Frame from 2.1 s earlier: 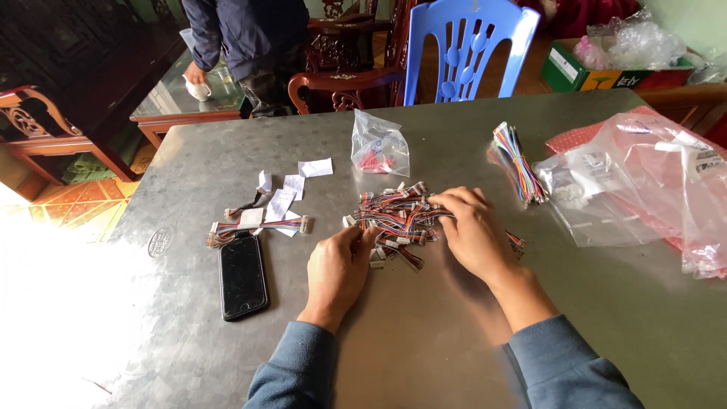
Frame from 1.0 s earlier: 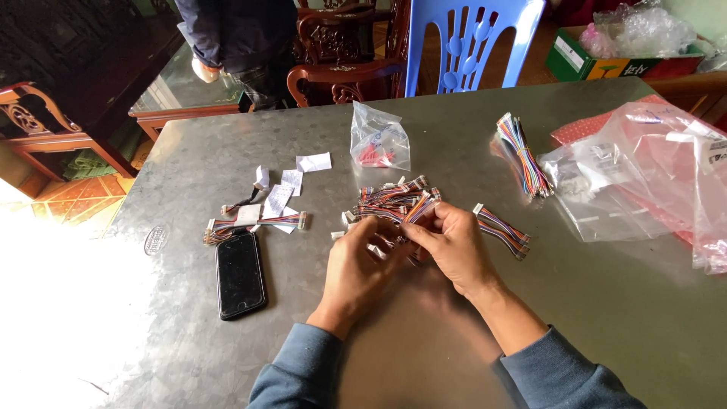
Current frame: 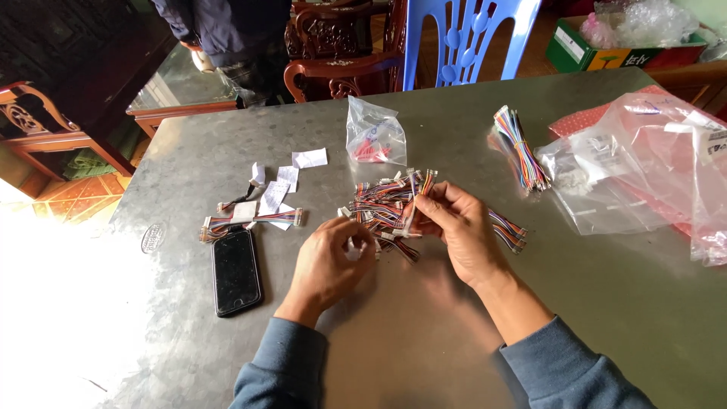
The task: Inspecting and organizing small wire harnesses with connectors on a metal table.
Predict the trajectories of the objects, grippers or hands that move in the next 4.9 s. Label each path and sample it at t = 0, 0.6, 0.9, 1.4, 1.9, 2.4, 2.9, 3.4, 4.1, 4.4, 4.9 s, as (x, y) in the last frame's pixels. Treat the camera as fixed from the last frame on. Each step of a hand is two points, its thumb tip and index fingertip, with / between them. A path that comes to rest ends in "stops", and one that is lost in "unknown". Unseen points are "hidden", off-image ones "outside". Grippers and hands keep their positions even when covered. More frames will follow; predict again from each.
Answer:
multicolored wire harness: (418, 197) (416, 208) (404, 215) (399, 218) (397, 218) (400, 216) (405, 213) (404, 215) (404, 219) (401, 220) (407, 216)
small white connector housing: (353, 245) (377, 235) (388, 230) hidden hidden hidden (371, 223) (378, 220) (383, 223) stops
left hand: (374, 249)/(370, 245) (383, 239)/(380, 232) (388, 228)/(384, 217) (381, 220)/(385, 220) (379, 220)/(385, 220) (379, 220)/(382, 219) (381, 224)/(377, 219) (376, 224)/(380, 210) (380, 225)/(384, 215) (377, 222)/(386, 218) (383, 232)/(389, 213)
right hand: (413, 196)/(417, 201) (409, 210)/(409, 210) (401, 219)/(405, 218) (398, 219)/(396, 220) (393, 225)/(389, 227) (396, 223)/(395, 224) (392, 223)/(397, 222) (388, 228)/(393, 228) (386, 238)/(389, 234) (391, 227)/(394, 226) (400, 230)/(405, 227)

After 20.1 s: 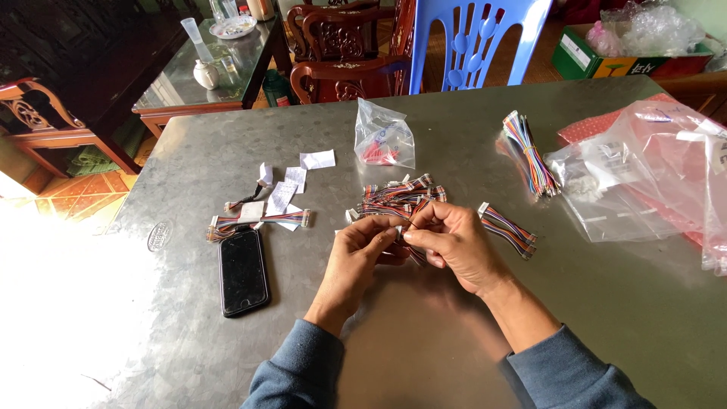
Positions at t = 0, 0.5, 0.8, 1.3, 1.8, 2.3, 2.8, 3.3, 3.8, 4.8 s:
multicolored wire harness: (412, 224) (411, 228) (409, 229) (411, 228) (490, 211) (511, 228) stops
multicolored wire harness: hidden hidden hidden hidden hidden (421, 213) (429, 202) (406, 205) (429, 206) (407, 223)
left hand: (396, 229)/(405, 222) (396, 231)/(403, 223) (397, 229)/(405, 221) (396, 233)/(404, 220) (352, 225)/(355, 223) (372, 241)/(370, 239) (396, 230)/(395, 225) (395, 229)/(398, 231) (386, 255)/(385, 245) (388, 263)/(379, 250)
right hand: (405, 238)/(411, 233) (412, 236)/(417, 236) (411, 238)/(418, 237) (404, 240)/(411, 236) (473, 210)/(470, 201) (428, 214)/(419, 212) (427, 201)/(433, 200) (399, 223)/(406, 230) (418, 213)/(422, 216) (408, 237)/(405, 235)

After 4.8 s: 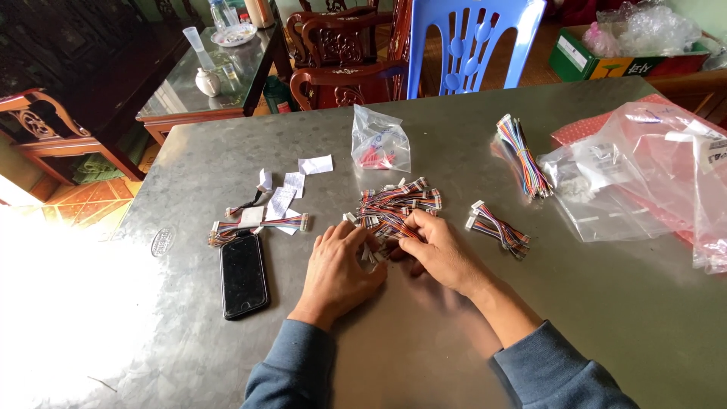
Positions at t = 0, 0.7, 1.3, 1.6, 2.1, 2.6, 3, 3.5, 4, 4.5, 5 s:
multicolored wire harness: (401, 226) (417, 222) (406, 220) (407, 221) (408, 218) (409, 222) (406, 223) (404, 223) (409, 219) (410, 223) (407, 226)
small white connector housing: (373, 256) (375, 236) (376, 219) (384, 226) (386, 226) (386, 226) (387, 227) (388, 227) (390, 227) (390, 228) hidden
left hand: (383, 266)/(374, 253) (381, 253)/(374, 249) (374, 224)/(382, 211) (379, 225)/(386, 220) (384, 228)/(389, 219) (382, 230)/(385, 218) (385, 232)/(387, 219) (387, 226)/(392, 223) (389, 236)/(391, 217) (390, 236)/(392, 217) (388, 225)/(391, 222)
right hand: (402, 239)/(399, 238) (408, 228)/(411, 229) (401, 232)/(406, 230) (397, 231)/(405, 228) (398, 229)/(402, 223) (390, 236)/(398, 232) (388, 241)/(396, 236) (391, 235)/(398, 231) (400, 234)/(404, 231) (395, 236)/(403, 233) (386, 241)/(395, 235)

